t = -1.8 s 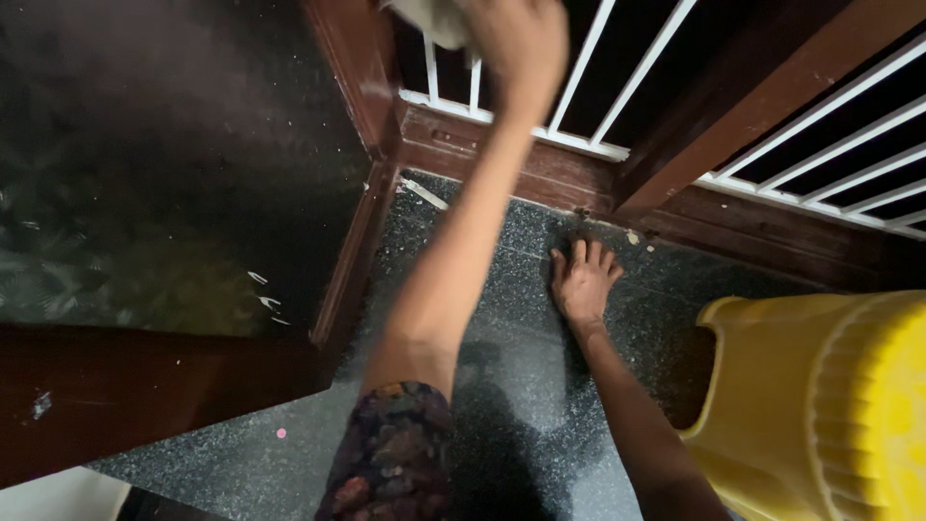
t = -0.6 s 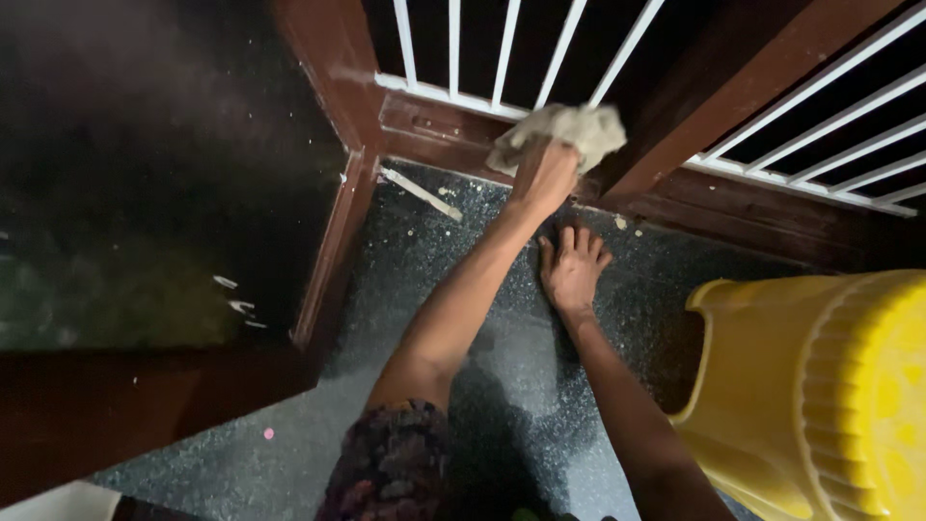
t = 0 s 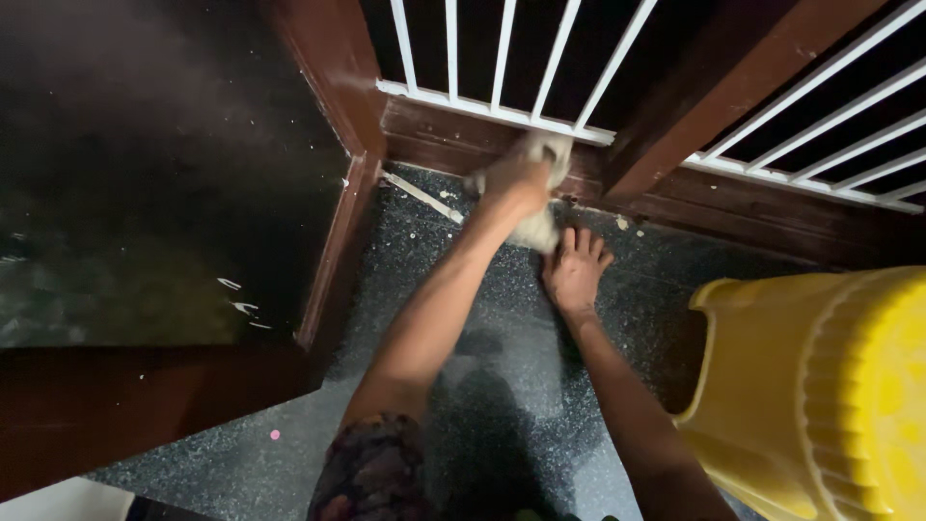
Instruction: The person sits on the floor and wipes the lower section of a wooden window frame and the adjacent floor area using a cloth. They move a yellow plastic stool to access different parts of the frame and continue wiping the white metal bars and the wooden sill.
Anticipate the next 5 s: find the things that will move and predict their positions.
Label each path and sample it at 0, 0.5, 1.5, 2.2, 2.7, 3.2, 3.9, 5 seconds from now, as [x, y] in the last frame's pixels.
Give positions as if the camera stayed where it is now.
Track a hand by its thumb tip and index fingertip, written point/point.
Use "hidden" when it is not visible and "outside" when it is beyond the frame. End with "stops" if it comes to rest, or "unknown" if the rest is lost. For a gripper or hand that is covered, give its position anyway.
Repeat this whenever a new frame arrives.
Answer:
beige cleaning cloth: [527, 188] [559, 16] [458, 110] [422, 101] [526, 194] [524, 205] [519, 193] [485, 157]
left hand: [541, 172]/[537, 163] outside [456, 110]/[443, 73] [427, 122]/[409, 93] [489, 215]/[479, 166] [410, 220]/[380, 201] [424, 235]/[382, 208] [409, 233]/[369, 208]
right hand: [546, 243]/[565, 230] [546, 238]/[566, 227] [544, 241]/[560, 228] [537, 241]/[554, 228] [523, 233]/[540, 206] [548, 232]/[560, 216] [510, 211]/[530, 177] [480, 163]/[491, 143]

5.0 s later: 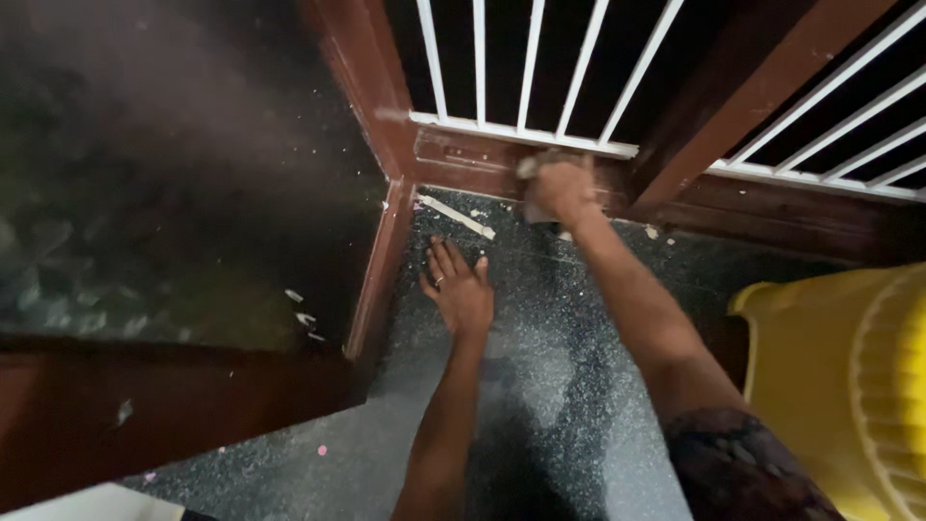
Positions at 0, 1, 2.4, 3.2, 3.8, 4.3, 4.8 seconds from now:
beige cleaning cloth: [544, 182] [565, 222] [701, 19] [722, 21] [616, 104] hidden hidden
left hand: [483, 259]/[444, 241] [482, 258]/[444, 246] [484, 257]/[445, 243] [493, 250]/[455, 230] stops
right hand: [541, 188]/[549, 168] [566, 238]/[575, 202] [735, 14]/outside [699, 57]/[720, 19] [633, 122]/[632, 80] unknown

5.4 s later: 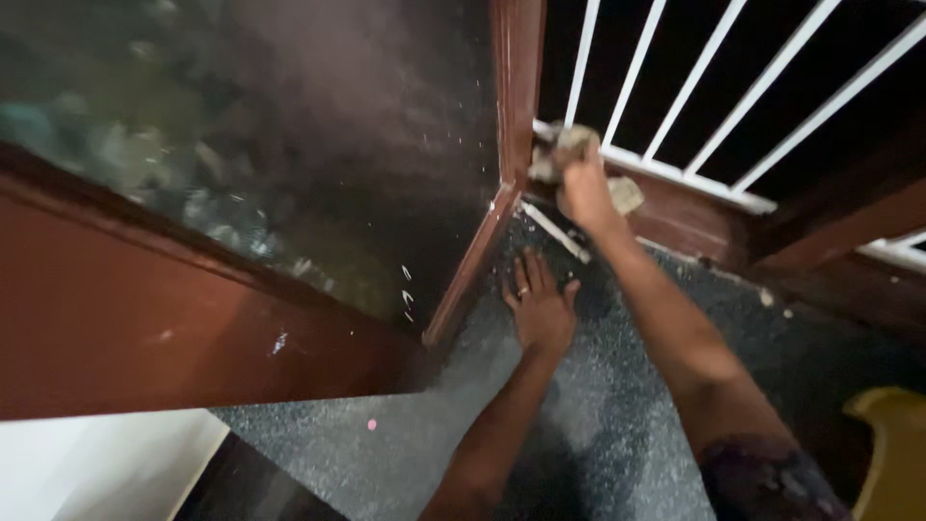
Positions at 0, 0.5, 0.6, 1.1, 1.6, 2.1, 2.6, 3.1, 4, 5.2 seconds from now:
beige cleaning cloth: [579, 164] [536, 177] [541, 184] [554, 183] [613, 106] [603, 217] [625, 195] [685, 138] [679, 194] [598, 258]
left hand: [574, 282]/[534, 254] [571, 283]/[531, 256] [571, 284]/[531, 257] [574, 289]/[533, 261] [572, 296]/[534, 267] [577, 299]/[537, 272] [574, 303]/[536, 277] [572, 301]/[531, 279] [569, 307]/[527, 285] [566, 315]/[526, 291]
right hand: [569, 184]/[551, 155] [543, 180]/[526, 158] [558, 186]/[547, 167] [558, 203]/[563, 176] [629, 135]/[626, 89] [629, 223]/[615, 198] [645, 197]/[634, 169] [711, 128]/[735, 77] [722, 184]/[744, 146] [588, 236]/[592, 217]

